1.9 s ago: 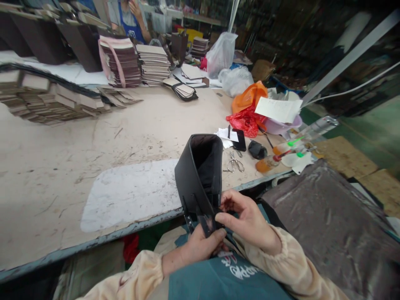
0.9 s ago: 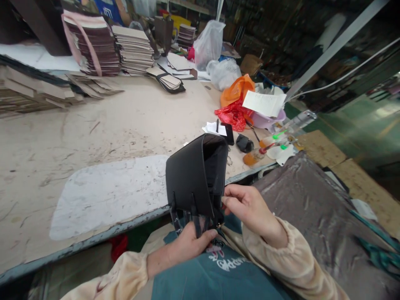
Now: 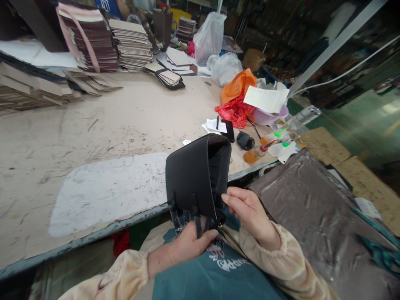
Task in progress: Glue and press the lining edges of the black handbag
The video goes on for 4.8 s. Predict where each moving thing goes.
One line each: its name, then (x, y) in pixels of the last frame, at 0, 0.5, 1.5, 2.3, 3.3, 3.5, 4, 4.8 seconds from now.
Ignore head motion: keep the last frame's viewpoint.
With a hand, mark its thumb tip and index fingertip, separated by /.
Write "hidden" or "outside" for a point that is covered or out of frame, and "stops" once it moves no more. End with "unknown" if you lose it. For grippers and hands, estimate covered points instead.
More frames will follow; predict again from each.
black handbag: (198, 181) (199, 181) (192, 171) (201, 171) (205, 169) (204, 170) (202, 174) (201, 173)
left hand: (216, 230)/(219, 228) (216, 230)/(215, 232) (238, 254)/(240, 221) (214, 166)/(213, 169) (217, 160)/(217, 163) (214, 162)/(218, 163) (213, 164)/(212, 166) (212, 163)/(209, 166)
right hand: (223, 194)/(234, 211) (233, 187)/(226, 205) (220, 185)/(218, 188) (221, 185)/(216, 176) (228, 185)/(225, 166) (240, 173)/(224, 169) (229, 165)/(222, 162) (227, 168)/(218, 164)

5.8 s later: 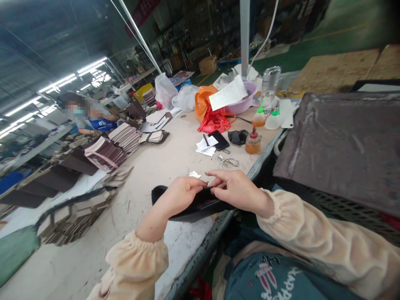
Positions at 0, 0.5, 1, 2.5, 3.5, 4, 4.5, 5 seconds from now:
black handbag: (199, 206) (196, 206) (191, 205) (194, 203) (187, 200) (183, 199) (182, 194) (171, 202)
left hand: (201, 187)/(211, 189) (201, 190)/(209, 190) (190, 189)/(192, 194) (175, 191)/(178, 188) (180, 214)/(183, 212) unknown
right hand: (215, 190)/(203, 174) (215, 190)/(204, 176) (214, 189)/(204, 176) (211, 181)/(207, 168) (234, 199)/(226, 171) (228, 191)/(223, 189) (211, 168)/(211, 169) (209, 171)/(204, 170)

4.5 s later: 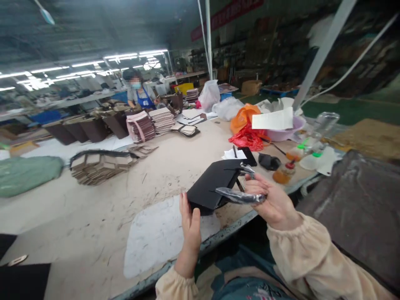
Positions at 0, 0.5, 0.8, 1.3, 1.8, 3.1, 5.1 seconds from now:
black handbag: (215, 185) (205, 187) (202, 193) (201, 201) (200, 205) (221, 186) (226, 186)
right hand: (252, 174)/(254, 174) (251, 175)/(247, 173) (250, 186)/(245, 182) (246, 202)/(243, 199) (235, 226)/(234, 229) (259, 226)/(260, 199) unknown

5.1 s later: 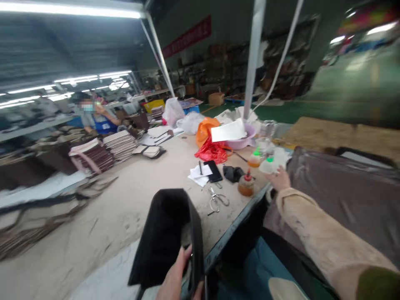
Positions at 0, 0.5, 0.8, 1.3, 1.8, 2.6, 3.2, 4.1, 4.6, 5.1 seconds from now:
black handbag: (170, 238) (166, 232) (158, 239) (154, 256) (132, 283) (132, 283) (132, 283) (167, 238) (169, 236) (175, 244)
white squeeze bottle with green cap: (267, 167) (262, 180) (256, 195) (231, 253) (187, 255) (110, 263) (138, 232) (260, 176) stops
left hand: (193, 276)/(182, 244) (183, 286)/(161, 244) outside/(165, 264) outside/(162, 277) outside outside outside outside/(182, 262) outside/(184, 261) outside/(184, 271)

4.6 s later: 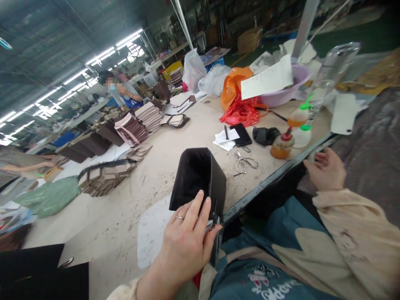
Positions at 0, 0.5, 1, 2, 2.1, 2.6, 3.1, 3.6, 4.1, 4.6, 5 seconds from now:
black handbag: (199, 182) (204, 188) (204, 187) (210, 182) stops
left hand: (213, 226)/(212, 202) (210, 231)/(213, 208) (202, 226)/(208, 209) (213, 210)/(218, 197) (213, 209)/(217, 195) (210, 214)/(215, 203) (206, 214)/(211, 205) (210, 207)/(216, 195) (206, 214)/(214, 203) stops
right hand: (303, 159)/(320, 149) (219, 182)/(208, 169) (204, 182)/(202, 181) (210, 180)/(212, 182) stops

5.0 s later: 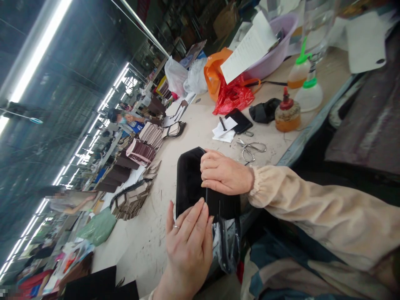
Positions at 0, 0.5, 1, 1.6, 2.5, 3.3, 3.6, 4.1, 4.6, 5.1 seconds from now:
left hand: (208, 221)/(212, 210) (207, 217)/(210, 207) (208, 215)/(211, 202) (205, 232)/(206, 220) (206, 215)/(208, 203) (206, 208)/(207, 199) (203, 214)/(204, 204) (204, 211)/(205, 199) (199, 224)/(202, 214) (203, 212)/(205, 200)

